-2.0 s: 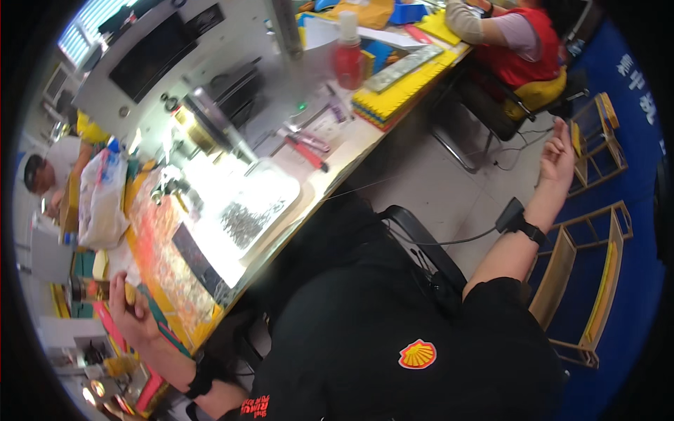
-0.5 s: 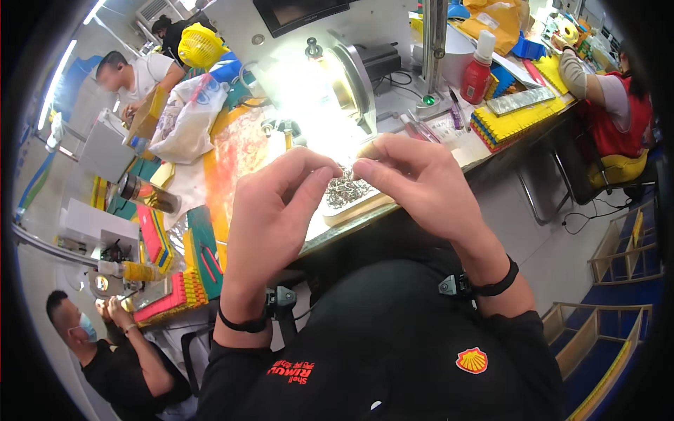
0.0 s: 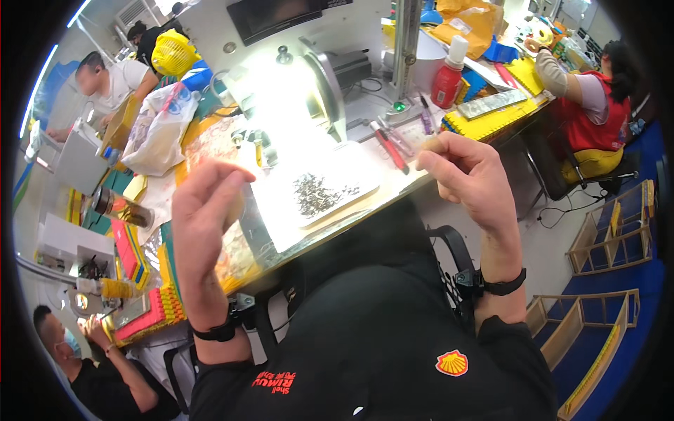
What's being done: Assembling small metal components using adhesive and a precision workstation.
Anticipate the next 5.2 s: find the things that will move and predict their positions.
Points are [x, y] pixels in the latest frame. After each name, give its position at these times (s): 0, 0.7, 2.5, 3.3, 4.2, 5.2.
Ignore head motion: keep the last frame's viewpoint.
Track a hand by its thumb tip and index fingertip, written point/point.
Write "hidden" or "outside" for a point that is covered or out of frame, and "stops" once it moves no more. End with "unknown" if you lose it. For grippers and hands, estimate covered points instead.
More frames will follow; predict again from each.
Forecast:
small yellow tool: hidden [161, 205] hidden [190, 194] hidden [274, 187]
left hand: [235, 171]/[246, 179] [156, 180]/[162, 179] [134, 181]/[136, 170] [194, 168]/[201, 169] [347, 205]/[340, 205] [271, 168]/[276, 168]
right hand: [425, 159]/[419, 161] [511, 144]/[503, 151] [584, 192]/[580, 188] [593, 212]/[590, 208] [473, 148]/[479, 125] [391, 73]/[388, 74]

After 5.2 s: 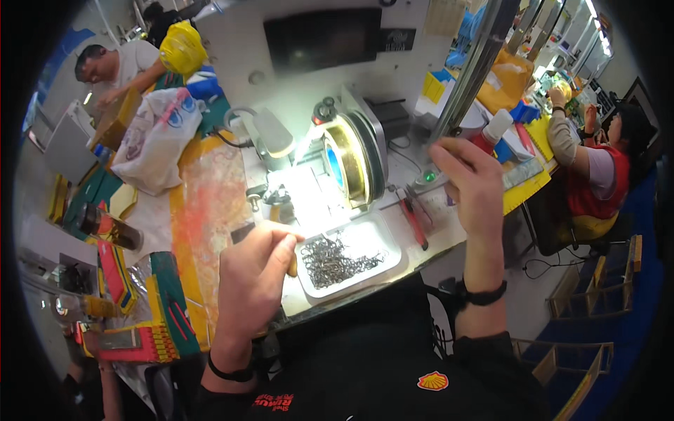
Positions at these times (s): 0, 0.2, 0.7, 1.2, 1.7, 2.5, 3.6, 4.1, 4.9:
small yellow tool: [292, 263] [283, 258] [263, 246] [244, 234] [264, 235] [255, 242] hidden hidden hidden
left hand: [291, 243]/[295, 241] [317, 222]/[317, 193] [341, 184]/[327, 157] [234, 204]/[240, 214] [251, 212]/[259, 216] [241, 212]/[251, 219] [267, 175]/[277, 167] [249, 180]/[248, 177] [284, 243]/[286, 235]
right hand: [435, 152]/[430, 150] [381, 164]/[375, 160] [363, 162]/[350, 162] [392, 161]/[383, 157] [392, 165]/[391, 165] [445, 151]/[441, 154] [308, 194]/[305, 182] [292, 212]/[282, 195] [289, 226]/[285, 207]

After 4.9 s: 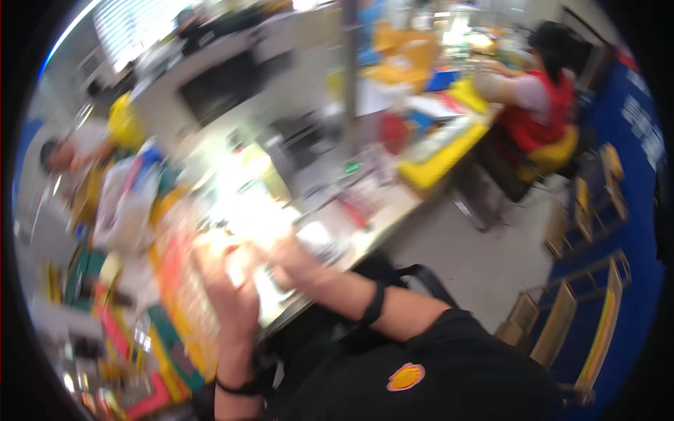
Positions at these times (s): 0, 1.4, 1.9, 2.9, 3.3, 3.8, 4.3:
thin metal needle tool: hidden [296, 259] [281, 242] hidden hidden hidden hidden
left hand: [242, 256]/[241, 248] [239, 234]/[234, 226] [237, 234]/[235, 228] [234, 237]/[231, 232] [217, 226]/[213, 223] [206, 228]/[208, 222] [205, 226]/[207, 225]
right hand: [248, 245]/[240, 230] [290, 246]/[297, 242] [297, 246]/[305, 243] [405, 170]/[390, 182] [402, 176]/[390, 186] [352, 223]/[361, 215] [347, 227]/[356, 215]

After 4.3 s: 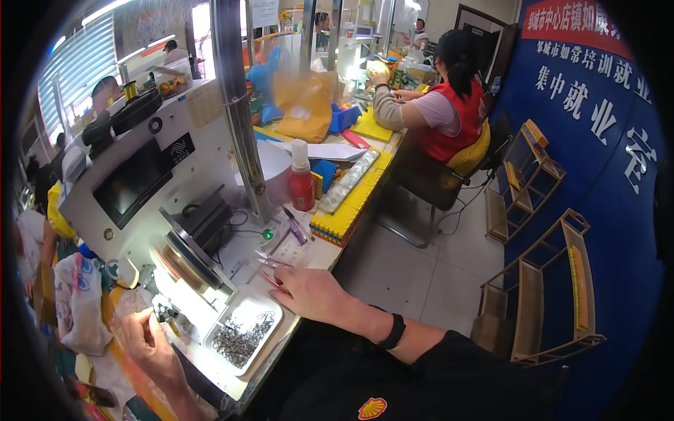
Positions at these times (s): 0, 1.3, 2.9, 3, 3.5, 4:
pink-handled thread snips: [270, 262] [272, 240] [282, 228] [281, 228] [278, 230] hidden
left hand: [149, 320]/[151, 319] [152, 323]/[152, 321] [163, 318]/[159, 311] [163, 317]/[159, 311] [161, 317]/[158, 310] [156, 313]/[153, 309]
right hand: [277, 291]/[283, 277] [278, 249]/[281, 252] [283, 241]/[283, 240] [285, 240]/[284, 238] [283, 239]/[278, 239] [243, 326]/[236, 319]

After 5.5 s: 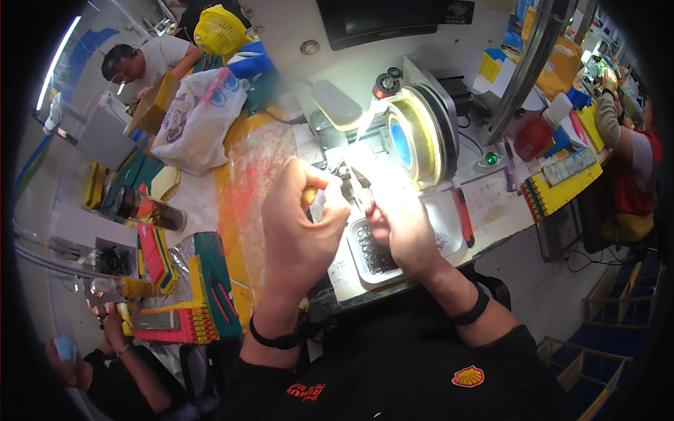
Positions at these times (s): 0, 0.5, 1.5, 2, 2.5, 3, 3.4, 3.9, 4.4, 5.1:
small white glue bottle: [557, 109] [557, 109] [557, 109] [557, 109] [557, 109] [557, 109] [557, 109] [555, 106] [484, 130] [435, 110]
pink-handled thread snips: [358, 187] [470, 176] [479, 195] stops
left hand: [337, 199]/[321, 194] [258, 166]/[246, 168] [272, 167]/[267, 167] [330, 204]/[329, 202] [197, 175]/[188, 168] [360, 201]/[360, 194] [348, 196]/[346, 193] [324, 175]/[325, 174] [347, 160]/[346, 156] [347, 162]/[343, 160]
right hand: [382, 190]/[367, 208] [474, 183]/[477, 179] [367, 159]/[356, 152] [351, 176]/[346, 167] [365, 183]/[359, 173] [372, 189]/[360, 182] [377, 194]/[363, 193] [549, 100]/[559, 100] [488, 120]/[471, 111] [413, 109]/[425, 94]

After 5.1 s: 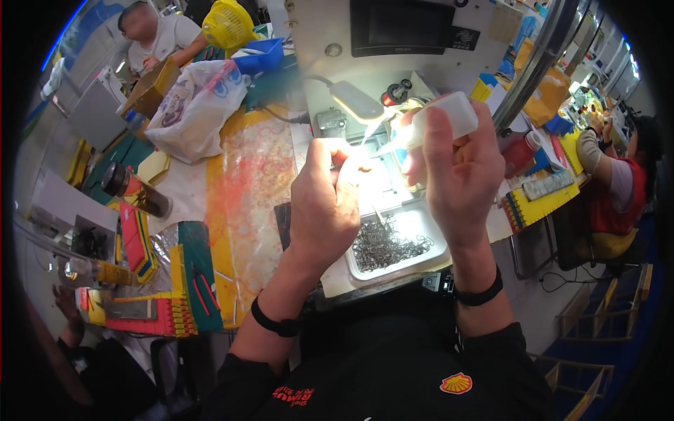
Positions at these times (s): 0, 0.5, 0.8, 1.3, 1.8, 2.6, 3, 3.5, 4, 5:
red utility knife: [450, 221] [450, 221] [450, 221] [450, 221] [450, 221] [492, 229] [444, 199] [439, 195] [510, 212] hidden
small white glue bottle: [442, 120] [442, 119] [580, 149] [541, 132] stops
left hand: [353, 160]/[349, 159] [352, 161]/[349, 159] [335, 164]/[337, 162] [322, 174]/[324, 170] [344, 178]/[342, 169] [357, 176]/[355, 168] [357, 192]/[350, 178] unknown
right hand: [425, 117]/[433, 107] [431, 117]/[435, 110] [590, 145]/[575, 138] [536, 128]/[543, 132] [472, 194]/[479, 185] [468, 221]/[457, 207] [392, 191]/[397, 170] [390, 189]/[391, 171] [493, 200]/[495, 183] [391, 195]/[381, 175]

